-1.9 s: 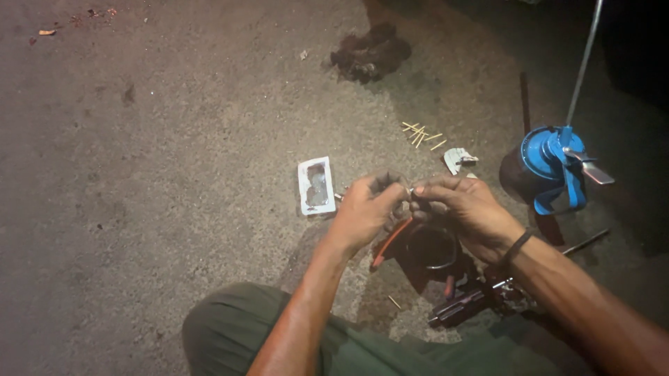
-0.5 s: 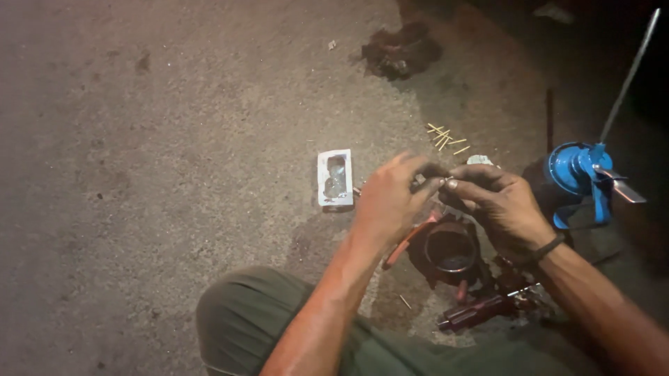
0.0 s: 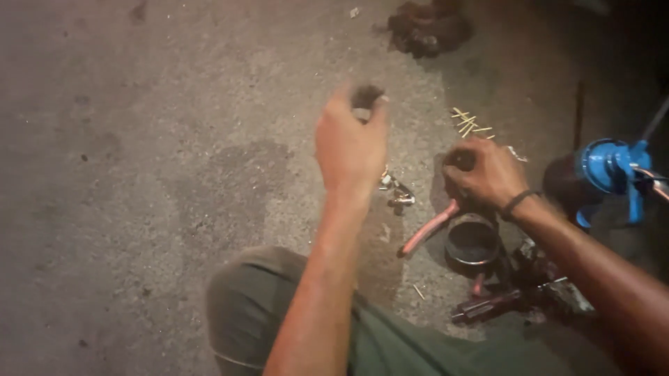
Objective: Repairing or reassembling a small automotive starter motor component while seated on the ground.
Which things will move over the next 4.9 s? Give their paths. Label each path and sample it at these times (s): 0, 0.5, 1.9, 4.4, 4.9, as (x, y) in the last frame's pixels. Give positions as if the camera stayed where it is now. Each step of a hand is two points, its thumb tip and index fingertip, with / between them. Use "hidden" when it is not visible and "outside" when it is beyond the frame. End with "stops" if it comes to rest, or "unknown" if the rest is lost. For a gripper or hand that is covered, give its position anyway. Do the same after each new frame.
left hand: (383, 99)/(374, 89) (372, 95)/(366, 88) (401, 174)/(401, 167) unknown
right hand: (447, 173)/(449, 162) (381, 199)/(377, 186) (549, 187)/(536, 196) unknown

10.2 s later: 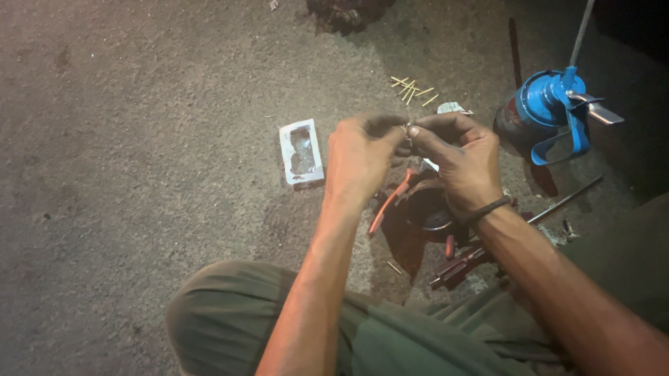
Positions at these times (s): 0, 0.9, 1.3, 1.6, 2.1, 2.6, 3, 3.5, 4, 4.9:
small metal contact bracket: (409, 134) (414, 135) (410, 136) (407, 135) (405, 131) (407, 136) (403, 138) (406, 143) (450, 148) hidden
left hand: (398, 129)/(403, 120) (404, 131)/(405, 126) (402, 131)/(403, 129) (397, 130)/(399, 128) (394, 128)/(399, 121) (396, 134)/(400, 121) (394, 133)/(396, 121) (394, 134)/(395, 129) (358, 134)/(349, 127) (329, 132)/(319, 132)
right hand: (415, 133)/(419, 126) (417, 132)/(422, 126) (413, 133)/(418, 130) (410, 136)/(413, 130) (410, 135)/(414, 132) (411, 136)/(415, 132) (406, 135)/(412, 130) (408, 136)/(406, 129) (457, 145)/(464, 136) (393, 150)/(396, 140)

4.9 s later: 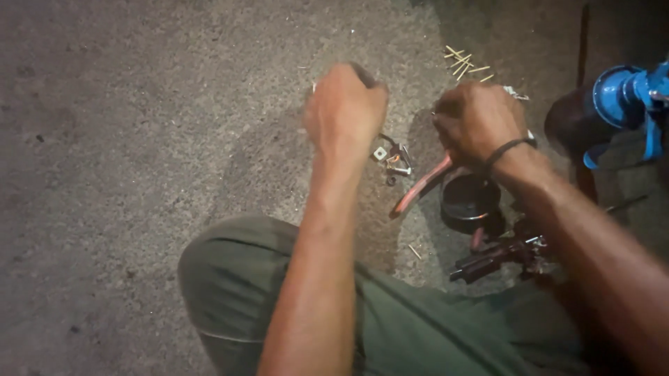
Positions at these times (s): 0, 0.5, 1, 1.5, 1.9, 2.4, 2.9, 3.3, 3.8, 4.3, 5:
left hand: (378, 88)/(364, 87) (377, 131)/(361, 125) (371, 111)/(363, 106) (360, 119)/(354, 109) (382, 137)/(377, 133) (409, 117)/(396, 127) (512, 133)/(499, 134) (500, 134)/(510, 133) (501, 139)/(498, 140) (504, 125)/(504, 115) (534, 142)/(532, 131)
right hand: (439, 120)/(442, 110) (505, 151)/(506, 146) (536, 155)/(539, 147) (525, 154)/(532, 152) (526, 158)/(530, 154) (529, 161)/(517, 147) (524, 159)/(514, 149) (533, 151)/(528, 141) (543, 142)/(536, 129) (535, 146)/(533, 136) (548, 135)/(559, 120)

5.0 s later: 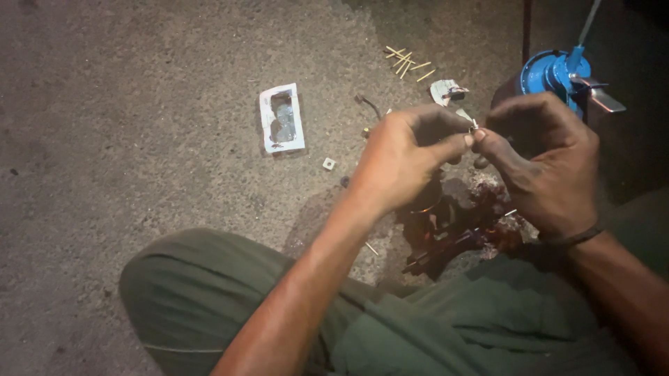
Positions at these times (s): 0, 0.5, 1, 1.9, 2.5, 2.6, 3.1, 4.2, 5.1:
round metal housing: (420, 195) (420, 195) (420, 195) (415, 153) (320, 105) (324, 118) (394, 171) (394, 175) (386, 174)
terminal bolt with short wire: (370, 125) (370, 125) (370, 125) (370, 125) (332, 128) (331, 121) (422, 135) (429, 129) (427, 139)
left hand: (468, 142)/(469, 130) (457, 141)/(448, 112) (331, 127)/(325, 123) (417, 103)/(417, 133) (299, 63)/(313, 86) (316, 72)/(318, 99) (418, 126)/(417, 119) (411, 89)/(397, 151) (411, 94)/(397, 125)
right hand: (479, 134)/(488, 119) (487, 130)/(482, 118) (485, 140)/(498, 124) (466, 140)/(453, 134) (373, 133)/(375, 115) (380, 126)/(382, 113) (434, 137)/(430, 116) (436, 130)/(437, 115) (432, 134)/(432, 121)

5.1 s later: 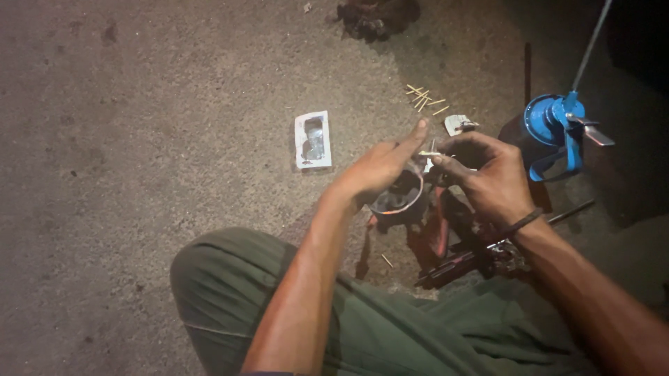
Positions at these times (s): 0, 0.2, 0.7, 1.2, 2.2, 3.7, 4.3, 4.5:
round metal housing: (397, 193) (395, 194) (394, 193) (392, 192) (312, 179) (411, 235) hidden hidden
terminal bolt with short wire: (431, 155) (431, 156) (427, 156) (425, 158) hidden (458, 153) (438, 168) hidden
square insulating washer: (345, 180) (345, 180) (345, 180) (345, 180) (345, 180) (413, 167) (428, 172) (430, 167)
left hand: (422, 127)/(409, 153) (418, 123)/(402, 155) (416, 125)/(412, 157) (411, 125)/(405, 155) (313, 132)/(293, 152) (428, 176)/(424, 154) (437, 183)/(430, 162) (437, 185)/(430, 164)
right hand: (439, 161)/(439, 150) (437, 163)/(439, 151) (435, 164)/(437, 153) (433, 165)/(435, 155) (498, 146)/(495, 138) (472, 164)/(467, 151) (450, 180)/(450, 165) (444, 180)/(440, 167)

